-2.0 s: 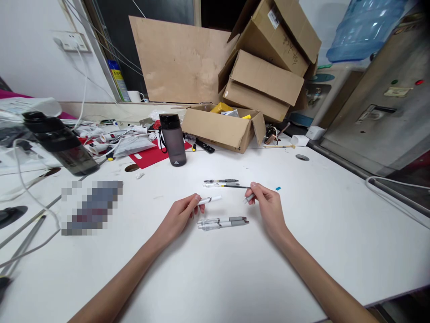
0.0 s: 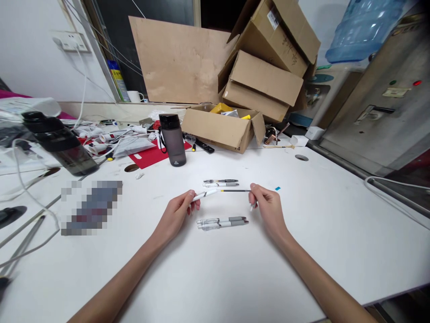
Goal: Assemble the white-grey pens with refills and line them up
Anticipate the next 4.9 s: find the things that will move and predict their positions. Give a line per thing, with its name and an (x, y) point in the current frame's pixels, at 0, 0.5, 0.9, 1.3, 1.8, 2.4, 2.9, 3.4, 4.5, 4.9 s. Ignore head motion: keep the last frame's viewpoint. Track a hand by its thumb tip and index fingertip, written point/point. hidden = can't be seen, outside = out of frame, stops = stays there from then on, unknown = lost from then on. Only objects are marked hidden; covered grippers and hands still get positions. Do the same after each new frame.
white pen barrel: (205, 194) (210, 200) (208, 197) (207, 197) (208, 199) (211, 203) (213, 204) (212, 206) (212, 202) (212, 202)
thin black pen refill: (236, 190) (227, 197) (227, 193) (227, 193) (227, 196) hidden hidden hidden hidden hidden
grey pen grip section: (253, 205) (243, 197) (249, 190) (250, 188) (243, 192) (236, 201) (237, 201) (237, 204) (235, 200) (234, 200)
left hand: (195, 191)/(199, 209) (200, 196)/(201, 214) (197, 194)/(200, 211) (197, 194)/(200, 212) (199, 195)/(201, 213) (202, 197)/(204, 215) (204, 199)/(206, 217) (211, 208)/(213, 210) (209, 204)/(210, 205) (209, 203)/(210, 207)
right hand: (252, 184)/(254, 205) (236, 196)/(235, 203) (249, 190)/(242, 187) (249, 189)/(245, 187) (240, 193)/(239, 193) (232, 202)/(232, 202) (232, 202)/(232, 202) (236, 194)/(233, 201) (237, 197)/(233, 194) (235, 197)/(231, 196)

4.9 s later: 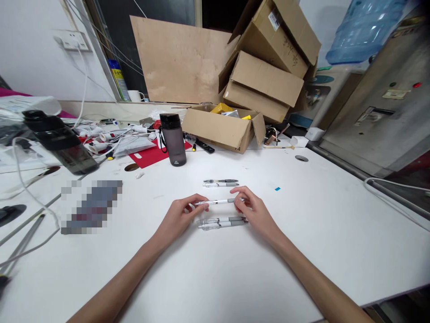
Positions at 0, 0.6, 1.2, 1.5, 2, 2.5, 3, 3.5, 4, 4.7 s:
white pen barrel: (212, 202) (214, 204) (206, 206) (220, 212) (233, 197) (254, 185) (266, 188) (266, 189) (270, 187) (270, 187)
grey pen grip section: (234, 200) (235, 204) (218, 236) (216, 225) (214, 210) (235, 197) (249, 203) stops
left hand: (209, 203)/(210, 207) (207, 203)/(210, 207) (206, 195)/(212, 205) (219, 215)/(218, 227) (214, 209)/(215, 220) (210, 204)/(211, 214) (206, 202)/(208, 211) (203, 202)/(205, 209) stops
right hand: (235, 197)/(231, 196) (235, 198)/(231, 202) (225, 216)/(220, 214) (222, 214)/(218, 209) (245, 187)/(240, 191) (267, 176)/(264, 178) (278, 176)/(279, 180) (278, 179)/(279, 180) (281, 177)/(281, 179) (282, 178)/(282, 176)

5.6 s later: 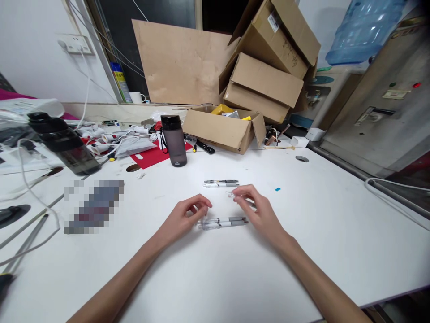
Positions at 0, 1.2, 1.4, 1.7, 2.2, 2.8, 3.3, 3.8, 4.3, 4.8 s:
white pen barrel: (235, 196) (216, 198) (215, 209) (214, 214) stops
grey pen grip section: (252, 205) (236, 197) (235, 208) (234, 214) stops
white pen barrel: (215, 185) (215, 185) (215, 185) (215, 185) (215, 185) (215, 185) (215, 188) (214, 196) (212, 199) (213, 202)
grey pen grip section: (232, 185) (232, 185) (232, 185) (232, 185) (232, 185) (232, 185) (235, 187) (236, 197) (234, 201) (233, 202)
left hand: (208, 205)/(212, 209) (202, 199)/(204, 201) (204, 207)/(205, 211) (203, 212)/(204, 215) (203, 212)/(204, 216) (197, 187)/(200, 182) (199, 189)/(203, 185) (206, 201)/(206, 197) (204, 202)/(205, 199) (201, 202)/(204, 205)
right hand: (238, 198)/(233, 197) (244, 194)/(240, 197) (242, 207)/(239, 213) (239, 212)/(238, 217) (239, 210)/(238, 217) (241, 196)/(240, 186) (242, 191)/(242, 183) (238, 199)/(229, 200) (237, 204)/(231, 210) (242, 208)/(242, 214)

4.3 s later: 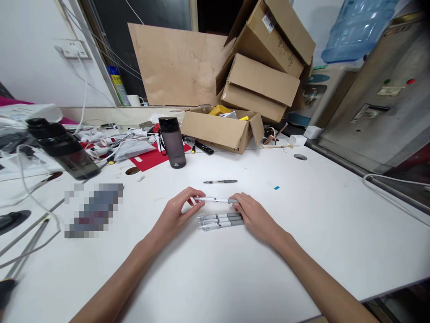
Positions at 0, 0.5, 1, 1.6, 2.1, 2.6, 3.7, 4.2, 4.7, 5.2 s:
white pen barrel: (212, 199) (213, 202) (210, 200) (212, 201) (213, 202) (212, 200) (211, 194) (210, 193) (213, 197) (204, 189)
grey pen grip section: (233, 201) (232, 202) (230, 201) (233, 201) (234, 203) (237, 196) (248, 186) (248, 189) (241, 198) (249, 193)
thin black pen refill: hidden hidden hidden hidden hidden hidden (228, 189) (228, 189) (229, 195) (238, 185)
left hand: (203, 203)/(205, 200) (200, 203)/(203, 205) (199, 197)/(196, 212) (202, 198)/(202, 214) (204, 198)/(204, 214) (203, 197)/(204, 219) (202, 197)/(205, 205) (200, 196)/(204, 203) (203, 199)/(207, 204) (197, 193)/(200, 197)
right hand: (236, 203)/(230, 209) (242, 208)/(242, 214) (230, 204)/(226, 207) (230, 203)/(227, 201) (230, 203)/(227, 205) (233, 199)/(232, 194) (247, 186)/(242, 184) (249, 188)/(244, 189) (240, 193)/(239, 202) (249, 185)/(248, 194)

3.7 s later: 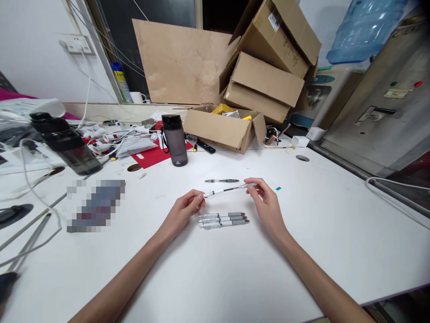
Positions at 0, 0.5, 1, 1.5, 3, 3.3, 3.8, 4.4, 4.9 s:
grey pen grip section: (251, 186) (251, 189) (243, 198) (252, 192) (256, 185) (255, 186) (253, 187) (252, 189) (254, 191)
thin black pen refill: (230, 188) (230, 189) (232, 194) (240, 184) (236, 183) (237, 183) (237, 181) (239, 182) (241, 182)
left hand: (204, 195)/(207, 203) (202, 195)/(206, 201) (205, 197)/(209, 203) (199, 191)/(202, 196) stops
right hand: (250, 185)/(245, 184) (251, 188)/(246, 189) (243, 192)/(242, 201) (252, 185)/(250, 194) (252, 185)/(249, 184) (252, 185)/(249, 185) (252, 184)/(249, 185) (254, 183)/(251, 188) (257, 182)/(254, 193)

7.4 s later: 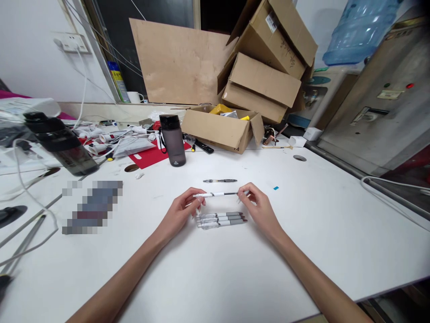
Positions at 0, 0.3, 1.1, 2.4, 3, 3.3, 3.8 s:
grey pen grip section: (245, 196) (241, 195) (249, 187) (233, 195) stops
right hand: (240, 192)/(240, 198) (243, 189)/(237, 191) (247, 187)/(246, 185) (238, 192)/(235, 193) (238, 192)/(234, 193) (237, 195)/(234, 193) (239, 192)/(234, 196)

